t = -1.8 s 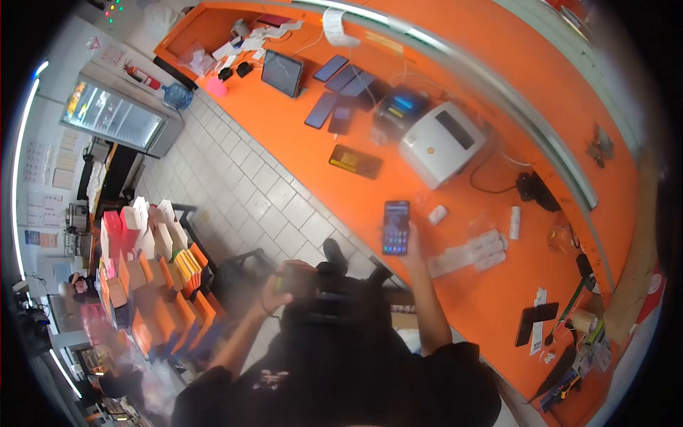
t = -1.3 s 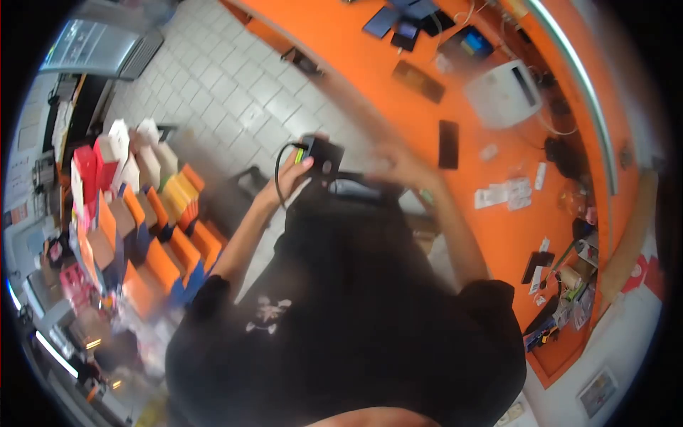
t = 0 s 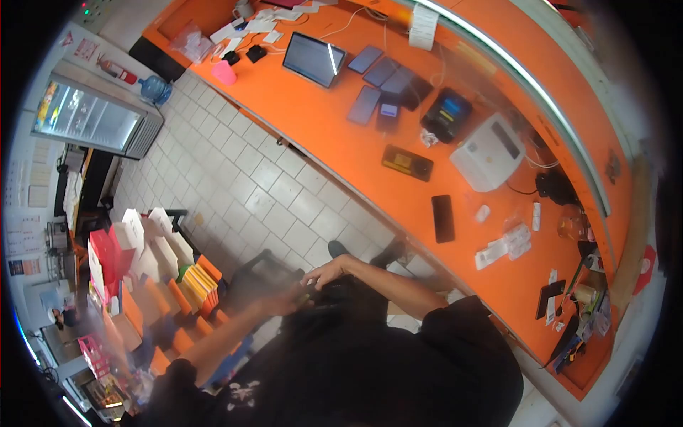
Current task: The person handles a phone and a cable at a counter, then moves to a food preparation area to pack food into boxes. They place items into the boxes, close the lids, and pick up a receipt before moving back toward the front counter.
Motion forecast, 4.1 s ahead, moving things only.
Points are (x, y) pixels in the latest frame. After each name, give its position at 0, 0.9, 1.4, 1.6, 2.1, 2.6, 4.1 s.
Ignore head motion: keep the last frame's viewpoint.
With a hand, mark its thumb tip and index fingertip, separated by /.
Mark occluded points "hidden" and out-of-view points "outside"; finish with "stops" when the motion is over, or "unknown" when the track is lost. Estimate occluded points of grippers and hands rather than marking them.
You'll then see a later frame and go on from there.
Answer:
black device with green label: (309, 294) (293, 289) (286, 268) (289, 260) (292, 243) (282, 247) hidden
left hand: (316, 305)/(310, 289) (294, 301)/(296, 291) (287, 271)/(274, 251) (288, 275)/(278, 260) (279, 255)/(276, 256) (268, 247)/(267, 245) (326, 250)/(325, 237)
right hand: (317, 293)/(302, 288) (303, 280)/(295, 279) (306, 251)/(295, 250) (313, 258)/(301, 248) (315, 240)/(302, 232) (296, 243)/(295, 240) (436, 227)/(454, 206)

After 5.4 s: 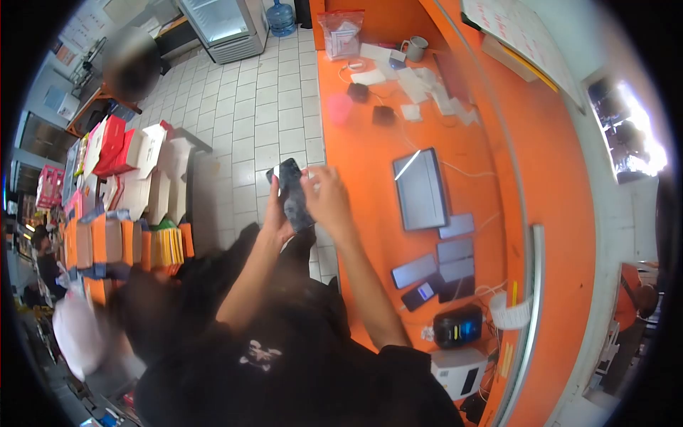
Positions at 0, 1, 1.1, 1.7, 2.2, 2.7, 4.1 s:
black smartphone: (291, 194) (301, 42) (310, 45) (321, 52) (321, 46) (322, 60) hidden
left hand: (273, 175)/(306, 172) (291, 48)/(311, 49) (300, 50)/(318, 50) (312, 60)/(328, 52) (312, 54)/(328, 48) (314, 62)/(333, 67) (232, 309)/(243, 310)
right hand: (304, 180)/(309, 172) (339, 57)/(345, 55) (341, 57)/(344, 56) (335, 61)/(336, 56) (336, 60)/(338, 57) (337, 71)/(339, 70) (153, 245)/(149, 245)

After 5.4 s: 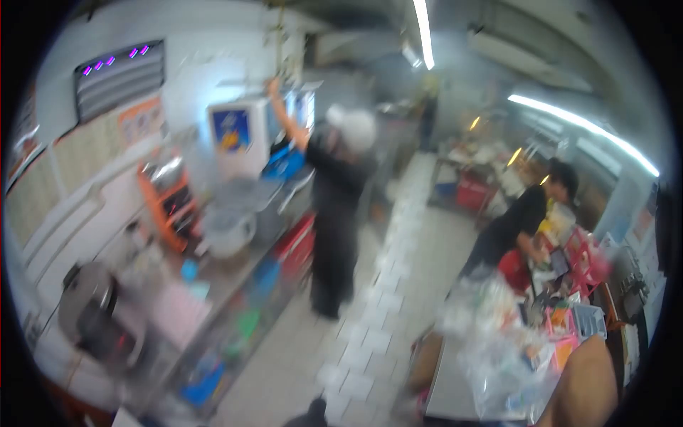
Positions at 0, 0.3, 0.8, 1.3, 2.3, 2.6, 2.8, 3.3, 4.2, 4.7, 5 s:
long white receipt: hidden hidden hidden hidden (513, 196) (522, 192) (518, 196) (507, 206) (516, 219) stops
left hand: (274, 415)/(278, 411) (329, 331)/(326, 334) (400, 264)/(395, 269) unknown

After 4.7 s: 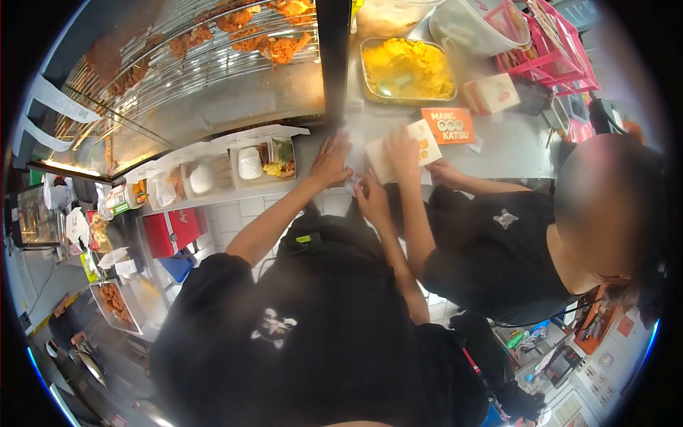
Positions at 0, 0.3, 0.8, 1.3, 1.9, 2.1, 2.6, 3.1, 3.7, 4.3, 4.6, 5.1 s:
long white receipt: (354, 144) (351, 143) (339, 150) (337, 149) (343, 141) (345, 137) (340, 147) (344, 142) stops
orange Mang Katsu meal box: (264, 159) (264, 159) (264, 159) (264, 159) (264, 159) (264, 159) (266, 162) (282, 163) (285, 166) (282, 160) stops
left hand: (349, 169)/(350, 144) (337, 169)/(340, 148) (329, 186)/(334, 169) (325, 201)/(330, 183) (325, 204)/(330, 178) (325, 203)/(330, 177) (291, 187)/(284, 177) (283, 196)/(283, 181) (293, 156)/(290, 153) (298, 199)/(300, 194) (367, 159)/(368, 153) (434, 139)/(431, 133)
right hand: (354, 187)/(357, 175) (340, 185)/(344, 169) (338, 188)/(337, 171) (339, 177)/(342, 165) (338, 164)/(337, 154) (337, 165)/(338, 151) (341, 166)/(346, 149) (303, 162)/(312, 149) (320, 163)/(324, 157) (310, 201)/(309, 192) (477, 148)/(474, 147) (602, 86)/(602, 88)

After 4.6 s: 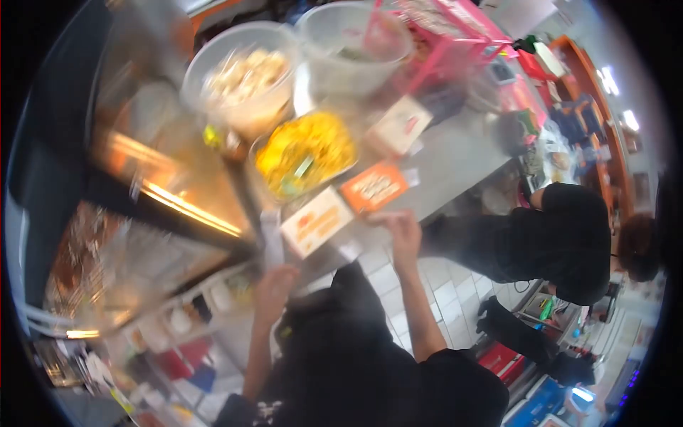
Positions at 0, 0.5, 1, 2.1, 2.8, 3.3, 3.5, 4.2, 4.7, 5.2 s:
orange Mang Katsu meal box: (232, 290) (232, 290) (232, 290) (236, 299) (243, 289) (246, 287) (243, 293) (239, 289) stops
left hand: (291, 277)/(291, 269) (344, 230)/(340, 223) (342, 242)/(335, 235) (211, 320)/(207, 314) (210, 306)/(215, 303) (224, 309)/(215, 300) (240, 324)/(217, 297) (250, 312)/(235, 292) (263, 309)/(249, 293) (298, 300)/(289, 279)
right hand: (390, 218)/(388, 216) (511, 40)/(512, 42) (466, 6)/(469, 7) (243, 282)/(251, 272) (243, 280)/(257, 272) (256, 281)/(256, 270) (252, 297)/(239, 278) (258, 310)/(242, 303) (300, 289)/(297, 281) (284, 266)/(280, 255)

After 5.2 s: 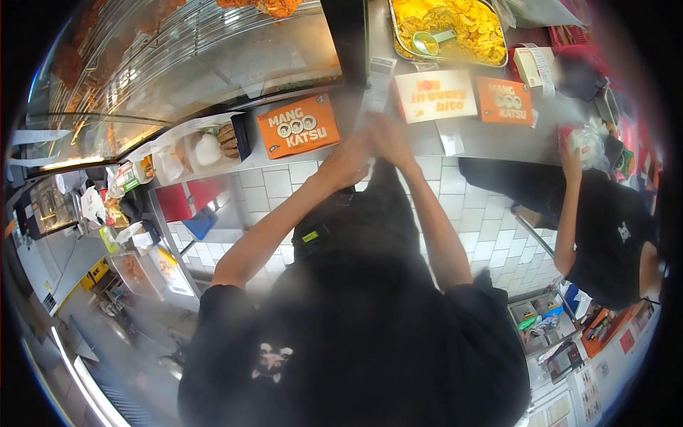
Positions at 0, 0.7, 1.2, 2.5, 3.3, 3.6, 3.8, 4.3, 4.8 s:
long white receipt: (375, 98) (368, 110) (367, 121) stops
orange Mang Katsu meal box: (299, 126) (299, 127) (312, 120) stops
orange Mang Katsu meal box: (216, 146) (216, 146) (235, 146) (244, 148) (235, 158) stops
left hand: (369, 169)/(371, 140) (303, 164)/(297, 154) (261, 173)/(255, 154) (202, 171)/(208, 167) (230, 188)/(211, 149) (221, 179)/(223, 152) (221, 177)/(226, 152) (235, 179)/(225, 152) (236, 178)/(224, 155)
right hand: (372, 123)/(371, 110) (370, 123)/(376, 100) (269, 156)/(259, 139) (239, 135)/(258, 109) (247, 172)/(216, 148) (247, 172)/(223, 159) (251, 174)/(229, 167) (241, 175)/(224, 156) (267, 178)/(251, 167)

